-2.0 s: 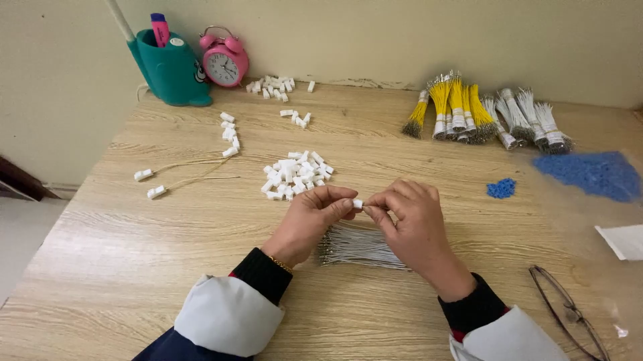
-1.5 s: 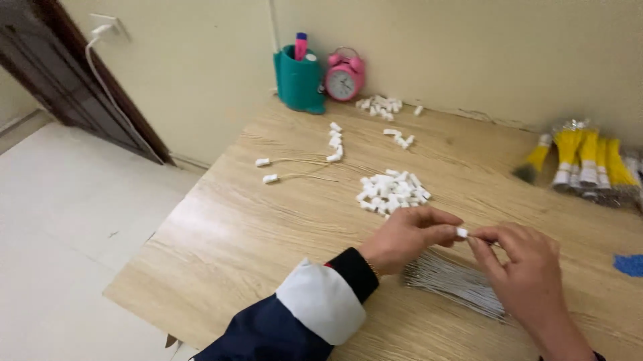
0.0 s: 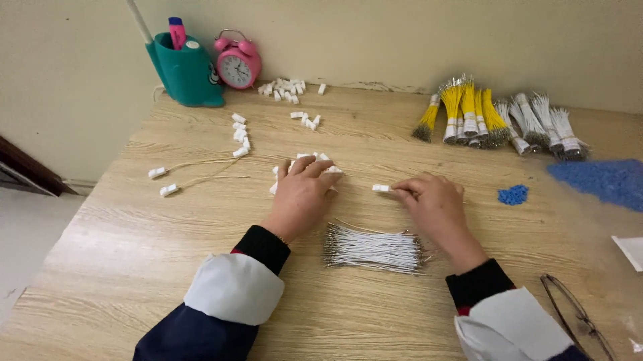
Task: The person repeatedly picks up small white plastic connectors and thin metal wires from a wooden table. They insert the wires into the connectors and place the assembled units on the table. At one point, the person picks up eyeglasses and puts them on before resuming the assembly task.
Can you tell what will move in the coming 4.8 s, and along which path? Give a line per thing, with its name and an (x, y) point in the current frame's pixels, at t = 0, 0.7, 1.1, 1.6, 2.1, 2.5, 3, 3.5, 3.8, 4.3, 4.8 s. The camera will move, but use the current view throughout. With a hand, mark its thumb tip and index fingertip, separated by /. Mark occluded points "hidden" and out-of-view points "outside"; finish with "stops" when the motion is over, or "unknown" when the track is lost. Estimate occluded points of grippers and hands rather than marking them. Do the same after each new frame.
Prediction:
small bunch of thin white wires: hidden hidden hidden (374, 211) (383, 203) (377, 208) (386, 204) stops
left hand: (331, 193)/(338, 179) (334, 201)/(331, 195) (335, 187)/(336, 180) (335, 194)/(341, 201) (348, 204)/(360, 197) (353, 202)/(356, 199) (353, 203)/(359, 199) (350, 206)/(351, 189) (353, 210)/(355, 190) (345, 203)/(354, 189) (349, 207)/(352, 190)
right hand: (395, 193)/(394, 189) (358, 242)/(366, 241) (364, 218)/(370, 219) (370, 219)/(368, 217) (380, 207)/(376, 211) (371, 214)/(368, 217) (372, 212)/(370, 208) (377, 204)/(377, 209) (381, 208)/(378, 210) (381, 207)/(378, 205) (375, 211)/(373, 207)

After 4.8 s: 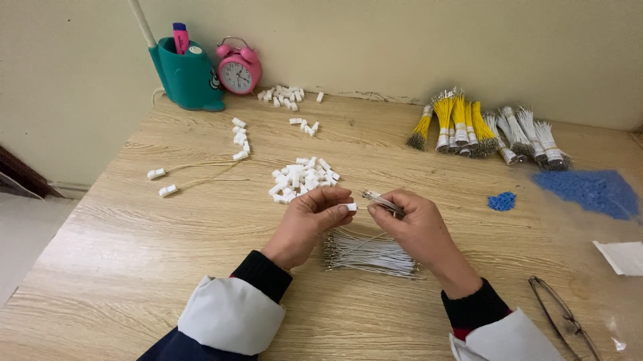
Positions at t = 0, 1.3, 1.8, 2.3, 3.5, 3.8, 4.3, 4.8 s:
white plastic connector: (350, 207) (356, 208) (361, 200) (365, 194) stops
small bunch of thin white wires: (385, 203) (375, 206) (427, 174) (373, 222) (375, 210) (377, 205) stops
left hand: (347, 208)/(350, 192) (351, 207)/(351, 195) (365, 202)/(370, 192) (355, 196)/(360, 184) (320, 221)/(327, 211) (319, 211)/(316, 212) (356, 209)/(357, 203) (362, 203)/(365, 206)
right hand: (373, 212)/(371, 208) (364, 212)/(361, 209) (423, 186)/(418, 187) (373, 233)/(373, 228) (375, 216)/(373, 219) (378, 215)/(375, 219) (381, 209)/(381, 217) (378, 205)/(375, 213)

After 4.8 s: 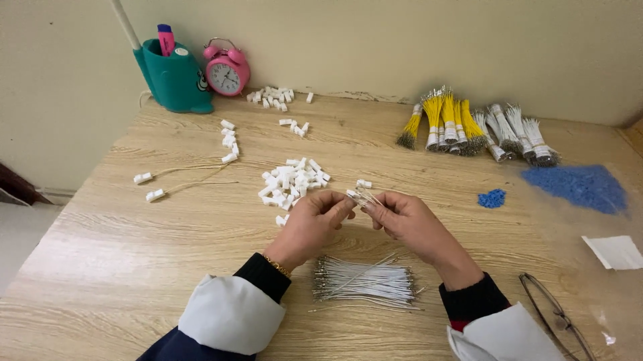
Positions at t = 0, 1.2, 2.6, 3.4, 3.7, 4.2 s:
white plastic connector: hidden (345, 217) (342, 210) stops
left hand: (352, 203)/(355, 205) (346, 202)/(350, 201) (339, 199)/(345, 195) (333, 189)/(335, 199) (334, 190)/(337, 200) (334, 188)/(335, 206)

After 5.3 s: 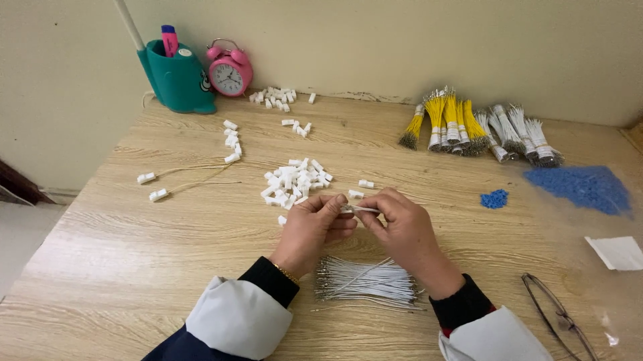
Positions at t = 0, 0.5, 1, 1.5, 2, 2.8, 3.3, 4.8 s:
white plastic connector: (346, 210) (344, 210) (345, 210) (351, 210) (364, 203) stops
small bunch of thin white wires: (365, 210) (363, 210) (364, 211) (367, 209) (382, 197) (370, 198) stops
left hand: (344, 195)/(346, 204) (343, 195)/(343, 206) (345, 196)/(345, 207) (349, 198)/(349, 209) (313, 212)/(315, 204) (299, 232)/(304, 217) (305, 230)/(311, 223) (345, 205)/(341, 197)
right hand: (360, 213)/(357, 207) (363, 216)/(360, 210) (362, 216)/(359, 211) (368, 218)/(365, 214) (384, 203)/(384, 199) (371, 207)/(369, 210) (366, 214)/(367, 211) (365, 208)/(364, 217)

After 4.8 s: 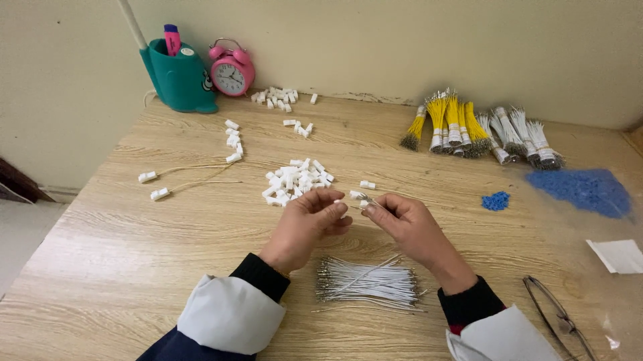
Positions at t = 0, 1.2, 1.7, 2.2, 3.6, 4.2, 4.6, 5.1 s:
white plastic connector: (339, 203) (342, 214) (343, 214) (344, 215) (352, 212) stops
left hand: (346, 205)/(342, 197) (347, 222)/(350, 207) (347, 221)/(351, 207) (349, 223)/(352, 208) (346, 212)/(352, 201) stops

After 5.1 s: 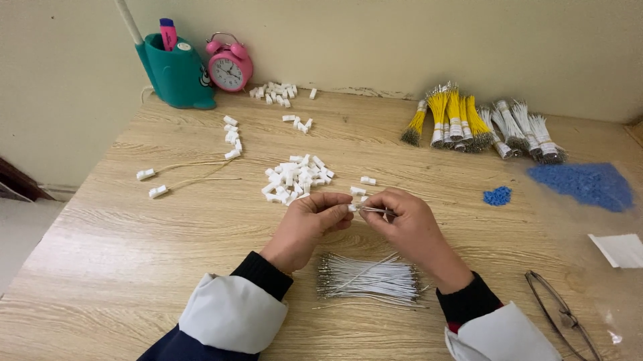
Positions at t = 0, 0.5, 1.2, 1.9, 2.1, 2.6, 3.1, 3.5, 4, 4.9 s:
white plastic connector: (352, 208) (351, 209) (352, 209) (371, 207) stops
small bunch of thin white wires: (374, 210) (370, 211) (372, 209) (380, 201) (397, 189) (642, 348) (620, 336) outside outside outside
dark-framed eyeglasses: (564, 316) (564, 316) (564, 316) (564, 316) (564, 316) (564, 316) (586, 314) outside outside hidden
left hand: (348, 209)/(351, 200) (348, 210)/(351, 201) (347, 211)/(351, 202) (353, 210)/(354, 191) (344, 207)/(346, 189) (349, 321)/(362, 306) outside outside outside unknown
right hand: (364, 216)/(362, 210) (364, 215)/(359, 209) (369, 216)/(364, 210) (383, 204)/(381, 202) (399, 189)/(391, 185) (619, 347)/(623, 333) (619, 344)/(617, 335) outside outside outside

